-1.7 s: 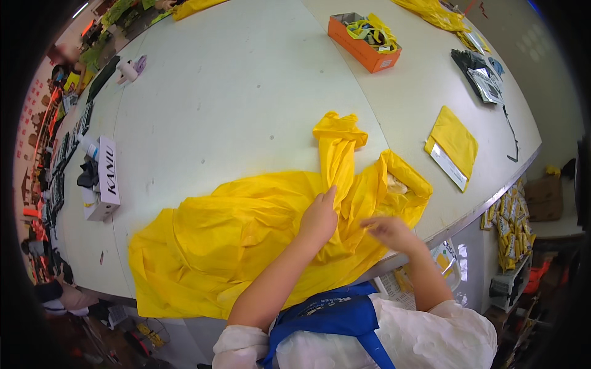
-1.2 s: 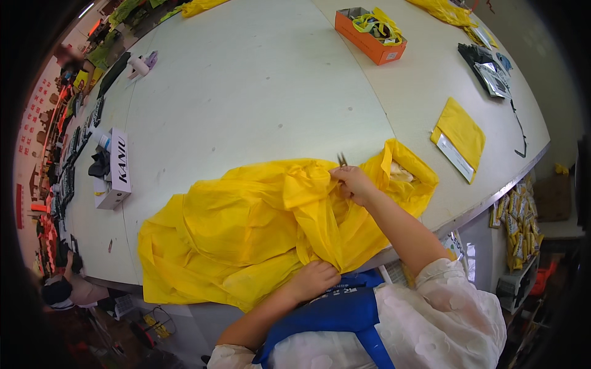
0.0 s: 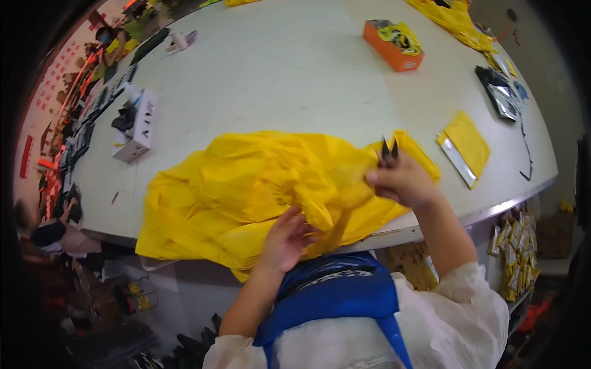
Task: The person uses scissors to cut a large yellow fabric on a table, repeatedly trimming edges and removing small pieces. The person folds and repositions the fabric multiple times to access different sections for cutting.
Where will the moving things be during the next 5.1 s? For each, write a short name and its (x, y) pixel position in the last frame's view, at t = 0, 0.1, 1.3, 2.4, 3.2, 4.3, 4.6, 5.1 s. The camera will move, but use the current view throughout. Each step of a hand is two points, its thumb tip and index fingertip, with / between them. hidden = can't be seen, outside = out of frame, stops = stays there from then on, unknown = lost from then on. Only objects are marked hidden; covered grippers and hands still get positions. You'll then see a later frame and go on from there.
large yellow raincoat: (272, 198) (287, 190) (355, 153) (367, 144) (369, 143) (369, 143) (376, 171) (367, 162)
small thread-snip scissors: (389, 155) (384, 104) (422, 132) (418, 154) (420, 156) (421, 158) (444, 145) (429, 188)
left hand: (290, 221)/(301, 206) (278, 221)/(288, 204) (393, 164)/(394, 159) (401, 160)/(403, 162) (403, 159)/(405, 160) (405, 160)/(407, 161) (402, 126)/(403, 127) (393, 86)/(389, 88)
right hand: (365, 172)/(364, 179) (362, 107)/(367, 123) (421, 135)/(421, 131) (418, 162)/(423, 149) (423, 164)/(428, 150) (423, 166)/(428, 150) (431, 151)/(446, 130) (425, 190)/(428, 187)

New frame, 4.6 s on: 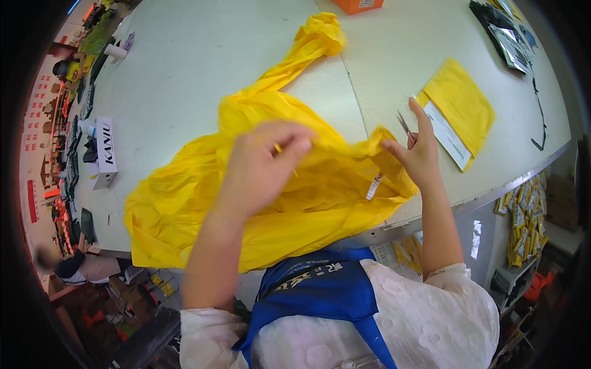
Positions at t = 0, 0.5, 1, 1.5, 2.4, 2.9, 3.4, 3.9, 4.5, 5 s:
large yellow raincoat: (272, 208) (283, 175) (324, 169) (316, 162) (293, 167) (292, 168) (296, 164) (294, 164) (241, 196) (214, 201)
small thread-snip scissors: (408, 132) (394, 180) (418, 185) (448, 191) (386, 186) (458, 184) (391, 205) (387, 208) (436, 192) (230, 209)
left hand: (301, 139)/(307, 135) (306, 55)/(305, 56) (287, 48)/(286, 48) (403, 226)/(400, 186) (365, 202)/(370, 183) (367, 202)/(370, 188) (361, 204)/(365, 204) (364, 208)/(369, 206) (249, 251)/(239, 238) (194, 218)/(196, 209)
right hand: (384, 145)/(412, 106) (388, 184)/(394, 179) (443, 202)/(438, 211) (433, 182)/(430, 178) (388, 197)/(399, 180) (436, 182)/(460, 159) (396, 218)/(398, 197) (391, 220)/(394, 198) (441, 192)/(432, 182) (237, 206)/(233, 198)

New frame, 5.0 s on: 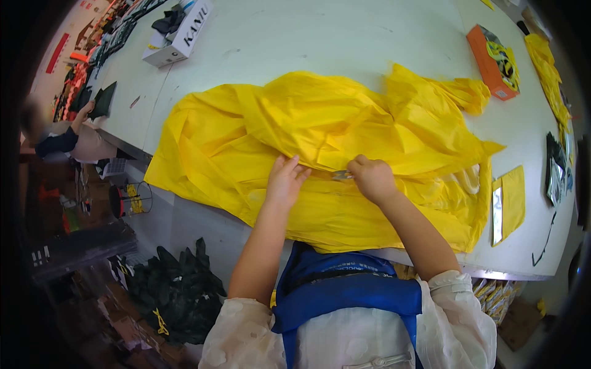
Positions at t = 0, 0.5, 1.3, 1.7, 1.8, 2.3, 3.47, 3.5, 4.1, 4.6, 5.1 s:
large yellow raincoat: (332, 157) (278, 162) (252, 145) (232, 149) (228, 153) (229, 159) (235, 157) (236, 157) (235, 156) (231, 158) (255, 166)
small thread-snip scissors: (344, 175) (423, 108) (277, 136) (247, 136) (245, 138) (265, 153) (262, 167) (263, 167) (263, 164) (264, 164) (264, 144)
left hand: (296, 159)/(295, 150) (233, 204)/(213, 196) (265, 156)/(266, 139) (262, 166)/(249, 155) (261, 165)/(254, 157) (255, 178)/(245, 179) (258, 179)/(250, 181) (258, 179)/(250, 180) (257, 178)/(249, 179) (257, 178)/(247, 179) (259, 224)/(246, 216)
right hand: (356, 176)/(355, 167) (411, 115)/(410, 117) (277, 137)/(252, 129) (247, 145)/(248, 141) (247, 149)/(246, 145) (263, 166)/(258, 158) (265, 175)/(271, 161) (266, 174)/(271, 161) (267, 173)/(271, 159) (267, 174)/(254, 162) (261, 155)/(258, 151)

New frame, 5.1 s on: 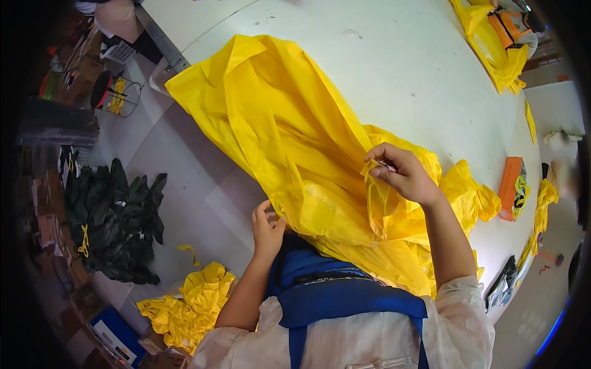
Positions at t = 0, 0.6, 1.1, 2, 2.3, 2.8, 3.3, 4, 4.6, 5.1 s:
large yellow raincoat: (332, 166) (333, 170) (336, 175) (355, 171) (376, 214) (389, 220) (398, 225) (446, 232) (428, 227) (396, 213)
small thread-snip scissors: (385, 166) (375, 164) (357, 204) (382, 201) (394, 195) (411, 191) (413, 207) (436, 236) (451, 284) (427, 272)
left hand: (282, 215)/(271, 200) (289, 206)/(289, 200) (324, 203)/(322, 201) (359, 208)/(359, 203) (374, 197)/(371, 189) (384, 189)/(382, 187) (394, 215)/(393, 207) (444, 170)/(433, 171) (289, 21)/(285, 25) (391, 244)/(400, 231)
right hand: (375, 174)/(372, 167) (365, 179)/(365, 179) (351, 212)/(351, 201) (373, 204)/(380, 187) (384, 197)/(393, 187) (408, 191)/(417, 187) (398, 212)/(390, 218) (435, 249)/(433, 246) (446, 289)/(446, 291) (426, 276)/(428, 273)

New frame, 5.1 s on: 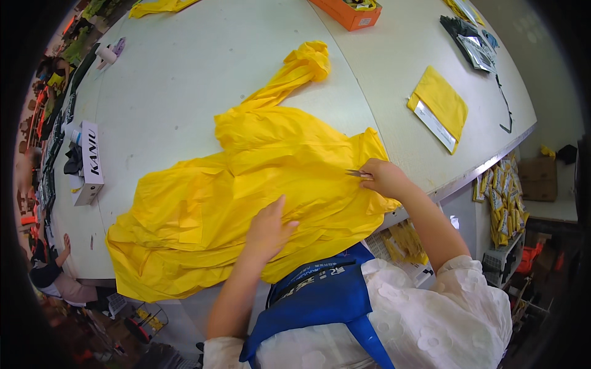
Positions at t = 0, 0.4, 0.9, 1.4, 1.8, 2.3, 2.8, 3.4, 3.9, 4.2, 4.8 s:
large yellow raincoat: (259, 198) (276, 189) (275, 187) (261, 191) (261, 197) (246, 205) (241, 209) (242, 210) (236, 210) (229, 217) (221, 222)
small thread-snip scissors: (360, 173) (389, 178) (342, 173) (348, 165) (373, 137) (265, 214) (278, 209) (273, 208) (273, 206) (273, 205) (278, 202)
left hand: (283, 219)/(276, 202) (295, 217)/(293, 212) (291, 210)/(289, 206) (292, 211)/(289, 208) (267, 230)/(262, 228) (218, 233)/(215, 229) (225, 236)/(222, 233) (225, 233)/(219, 231) (227, 232)/(219, 230) (211, 242)/(204, 239) (183, 240)/(181, 238)
right hand: (362, 178)/(364, 171) (382, 181)/(381, 181) (348, 178)/(350, 175) (349, 173)/(351, 170) (373, 145)/(375, 143) (274, 212)/(276, 210) (280, 220)/(282, 211) (278, 213)/(278, 206) (280, 209)/(281, 202) stops

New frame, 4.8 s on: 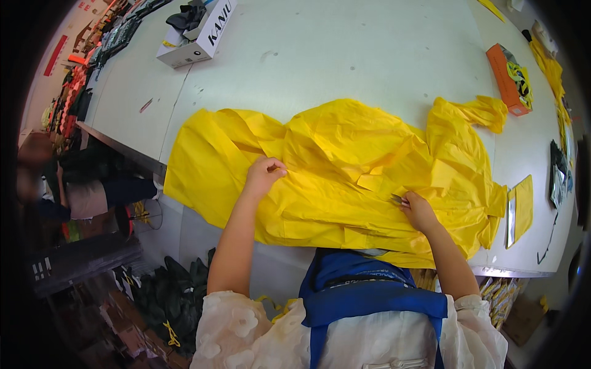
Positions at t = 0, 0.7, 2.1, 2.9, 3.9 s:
large yellow raincoat: (342, 183) (342, 176) (402, 167) stops
small thread-snip scissors: (401, 200) (403, 202) (418, 239) (413, 242) (411, 240)
left hand: (284, 172)/(282, 169) (283, 178)/(284, 173) (409, 197)/(413, 187) (406, 197)/(409, 193) (402, 193)/(403, 192)
right hand: (403, 207)/(406, 202) (404, 209)/(406, 202) (412, 232)/(413, 220) (409, 237)/(408, 227) (406, 238)/(406, 227)

